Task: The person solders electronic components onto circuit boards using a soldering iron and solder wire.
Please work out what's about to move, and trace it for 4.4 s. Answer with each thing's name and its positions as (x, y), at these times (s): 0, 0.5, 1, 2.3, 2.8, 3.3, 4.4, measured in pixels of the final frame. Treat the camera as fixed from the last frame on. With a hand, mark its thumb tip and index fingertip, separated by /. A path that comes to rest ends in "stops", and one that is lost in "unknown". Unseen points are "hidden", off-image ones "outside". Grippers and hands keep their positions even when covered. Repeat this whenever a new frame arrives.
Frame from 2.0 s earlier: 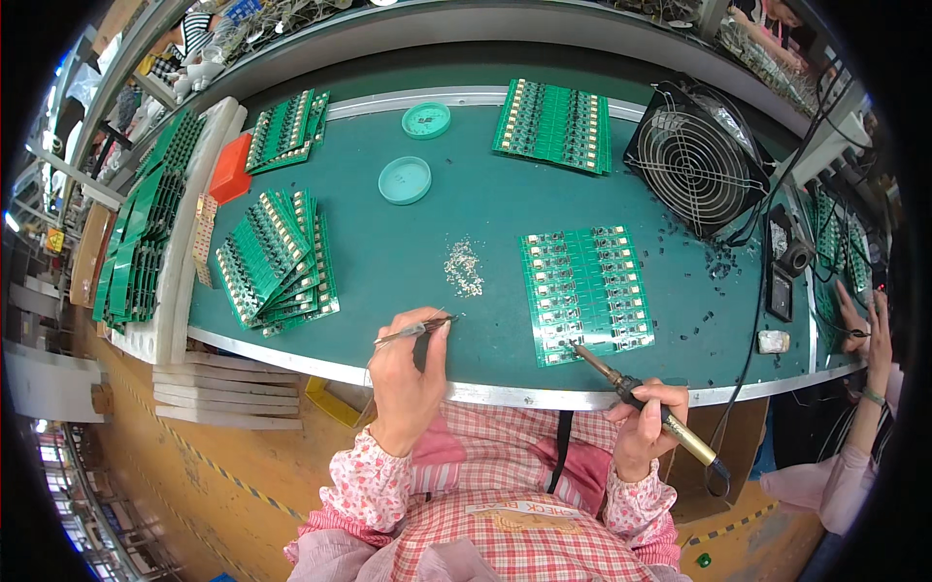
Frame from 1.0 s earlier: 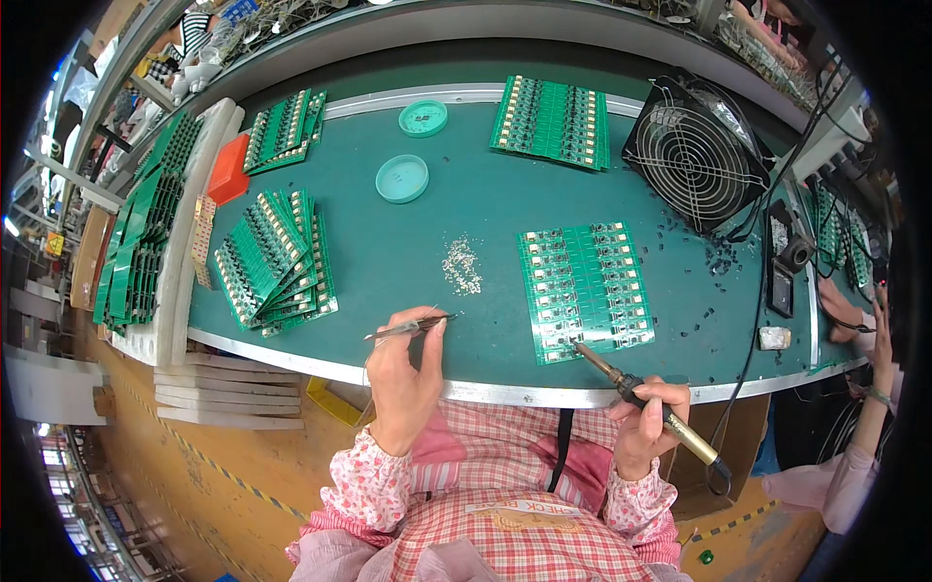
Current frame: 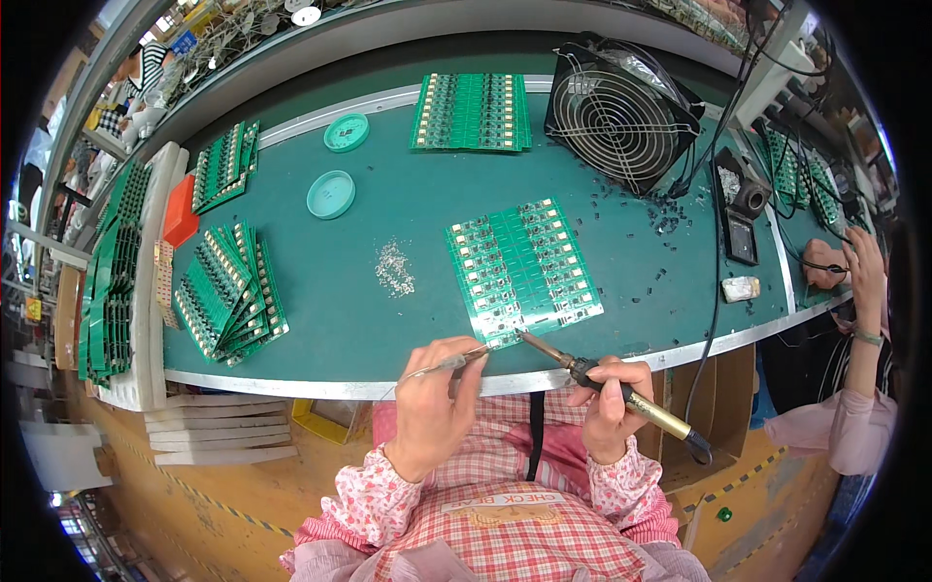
soldering iron: (612, 388) (611, 388) (607, 407) (579, 415) (578, 415) (612, 407) (625, 349)
right hand: (603, 380)/(594, 372) (601, 382)/(592, 373) (604, 415)/(595, 399) (558, 409)/(558, 399) (559, 412)/(559, 398) (600, 404)/(596, 392) (586, 336)/(624, 306)

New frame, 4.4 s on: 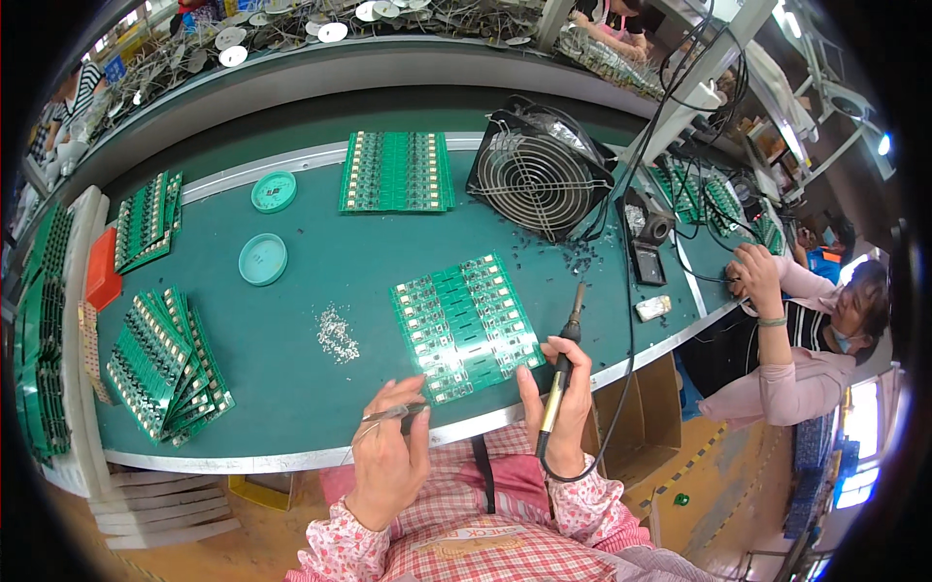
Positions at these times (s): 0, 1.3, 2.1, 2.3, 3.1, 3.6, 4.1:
soldering iron: (561, 378) (397, 398) (487, 383) (477, 385) (513, 369) (513, 371) (528, 380)
metal tweezers: (396, 412) (334, 429) (327, 430) (321, 428) (297, 385) (300, 384) (354, 367)
thin solder wire: (367, 429) hidden (294, 441) (286, 442) (273, 402) (275, 402) (321, 389)
green circuit board panel: (466, 327) (466, 327) (467, 361) (455, 368) (450, 381) stops
left hand: (419, 413)/(417, 399) (360, 428)/(365, 408) (337, 433)/(333, 418) (341, 433)/(336, 419) (318, 379)/(316, 369) (322, 378)/(322, 371) (372, 367)/(372, 358)
right hand: (522, 373)/(554, 342) (390, 432)/(401, 415) (454, 407)/(458, 374) (456, 415)/(455, 382) (489, 390)/(490, 364) (488, 389)/(491, 363) (500, 385)/(502, 364)

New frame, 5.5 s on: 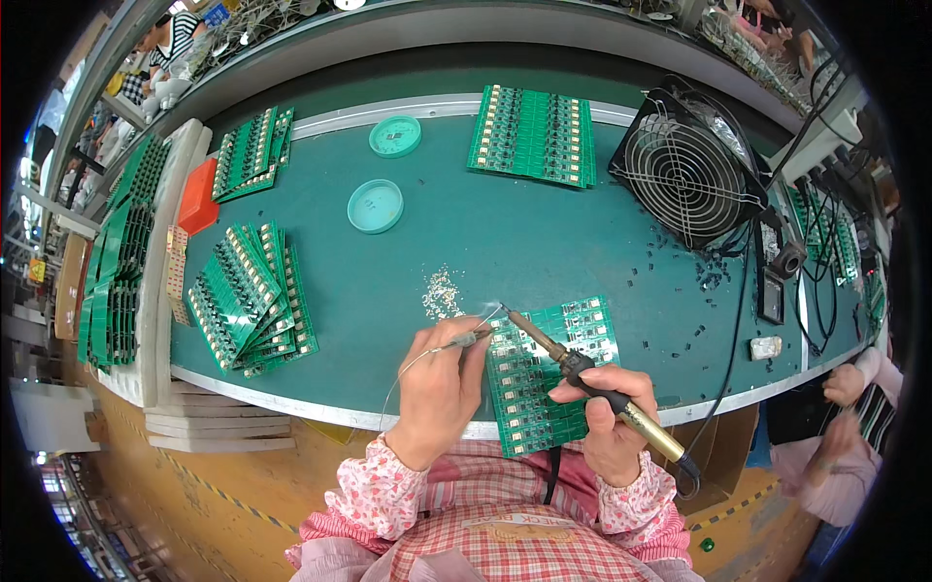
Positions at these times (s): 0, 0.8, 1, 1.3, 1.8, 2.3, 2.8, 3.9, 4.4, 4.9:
soldering iron: (600, 387) (590, 388) (581, 403) (585, 399) (592, 380) (604, 376) (608, 377) (611, 384) stops
metal tweezers: (465, 340) (469, 339) (469, 339) (468, 338) (455, 335) (394, 349) (400, 361) (411, 355) (459, 352) (470, 359)
thin solder wire: (422, 356) (424, 357) (424, 357) (423, 356) (414, 352) (367, 364) (369, 373) (379, 368) (416, 367) (425, 377)
right hand: (579, 402)/(585, 375) (565, 386)/(565, 372) (552, 398)/(555, 383) (553, 398)/(555, 383) (569, 393)/(575, 363) (579, 389)/(589, 358) (586, 383)/(594, 359) (589, 385)/(596, 363) stops

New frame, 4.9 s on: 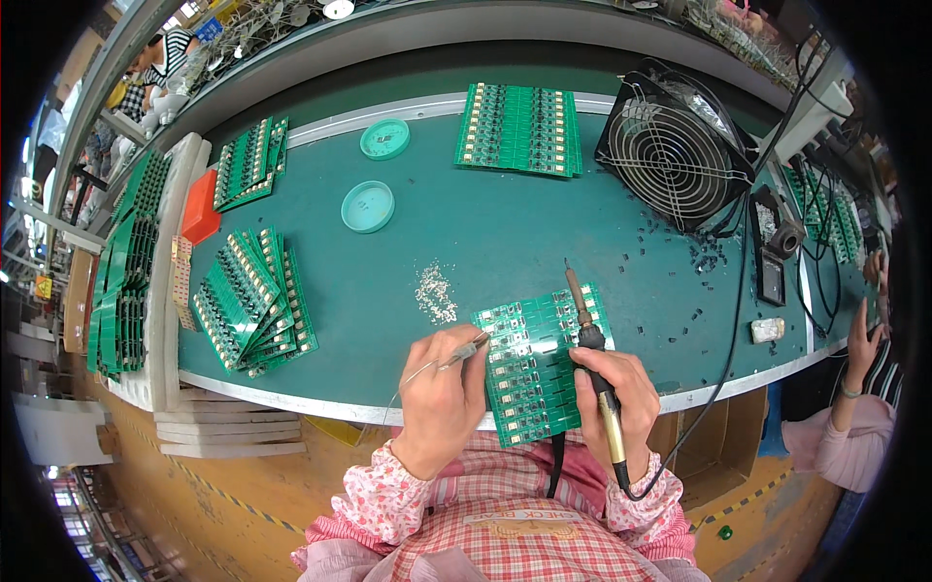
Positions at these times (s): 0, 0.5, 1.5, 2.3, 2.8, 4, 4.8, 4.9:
soldering iron: (600, 372) (600, 376) (593, 406) (583, 399) (584, 398) (584, 338) (585, 341) (590, 342)
metal tweezers: (465, 351) (467, 352) (466, 353) (467, 350) (467, 351) (398, 350) (452, 334) (469, 323)
thin solder wire: (421, 370) (423, 371) (423, 371) (423, 369) (423, 369) (365, 370) (409, 352) (424, 340)
green circuit board panel: (543, 362) (542, 363) (548, 362) (548, 362) (548, 362) (563, 323) stops
left hand: (476, 350)/(480, 337) (476, 350)/(480, 337) (478, 350)/(480, 336) (477, 350)/(479, 336) (478, 349)/(479, 337) (421, 350)/(417, 343) (470, 336)/(472, 327) (486, 329)/(488, 319)
right hand: (578, 375)/(582, 352) (579, 378)/(583, 355) (571, 415)/(576, 397) (553, 392)/(551, 378) (553, 393)/(550, 378) (558, 356)/(567, 306) (559, 362)/(568, 316) (560, 364)/(573, 316)

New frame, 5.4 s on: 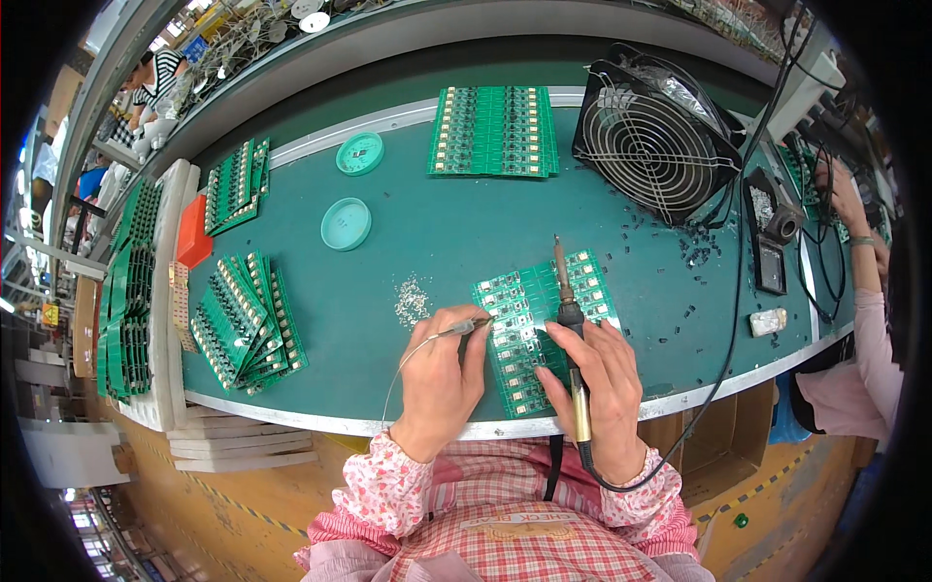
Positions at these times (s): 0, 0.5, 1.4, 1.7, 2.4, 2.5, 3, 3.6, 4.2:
soldering iron: (574, 349) (602, 382) (598, 378) (594, 374) (585, 380) (594, 380) (604, 370) (563, 365) (609, 357)
metal tweezers: (462, 327) (464, 327) (466, 327) (467, 326) (468, 326) (469, 327) (461, 325) (479, 383) (394, 342)
thin solder wire: (418, 346) (420, 346) (420, 347) (421, 346) (421, 347) (421, 348) (415, 345) (430, 395) (359, 363)
left hand: (480, 334)/(481, 319) (479, 332)/(479, 320) (481, 332)/(480, 321) (482, 333)/(482, 321) (482, 333)/(481, 320) (483, 333)/(483, 320) (477, 332)/(474, 320) (493, 395)/(496, 380) (430, 351)/(423, 337)
right hand: (547, 371)/(555, 327) (575, 388)/(576, 367) (576, 373)/(570, 361) (570, 371)/(563, 358) (560, 380)/(555, 366) (569, 377)/(564, 364) (578, 368)/(578, 350) (547, 375)/(551, 374) (582, 364)/(583, 350)

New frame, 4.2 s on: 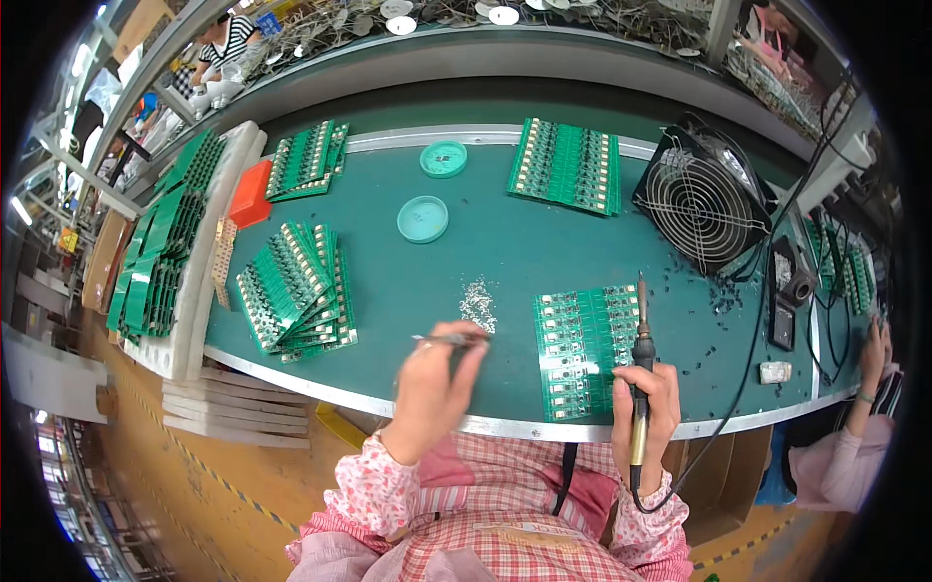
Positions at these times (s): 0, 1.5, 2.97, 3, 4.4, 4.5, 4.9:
soldering iron: (642, 381) (646, 388) (642, 395) (642, 395) (629, 418) (627, 416) (637, 412)
metal tweezers: (451, 339) (416, 325) (516, 349) stops
thin solder wire: (414, 352) (385, 344) (473, 358) stops
left hand: (484, 354)/(481, 339) (442, 327)/(438, 319) (533, 354)/(536, 345) stops
right hand: (617, 385)/(622, 372) (620, 392)/(626, 378) (615, 393)/(628, 379) (615, 393)/(627, 380) (604, 422)/(610, 410) (603, 422)/(609, 410) (613, 408)/(614, 397)

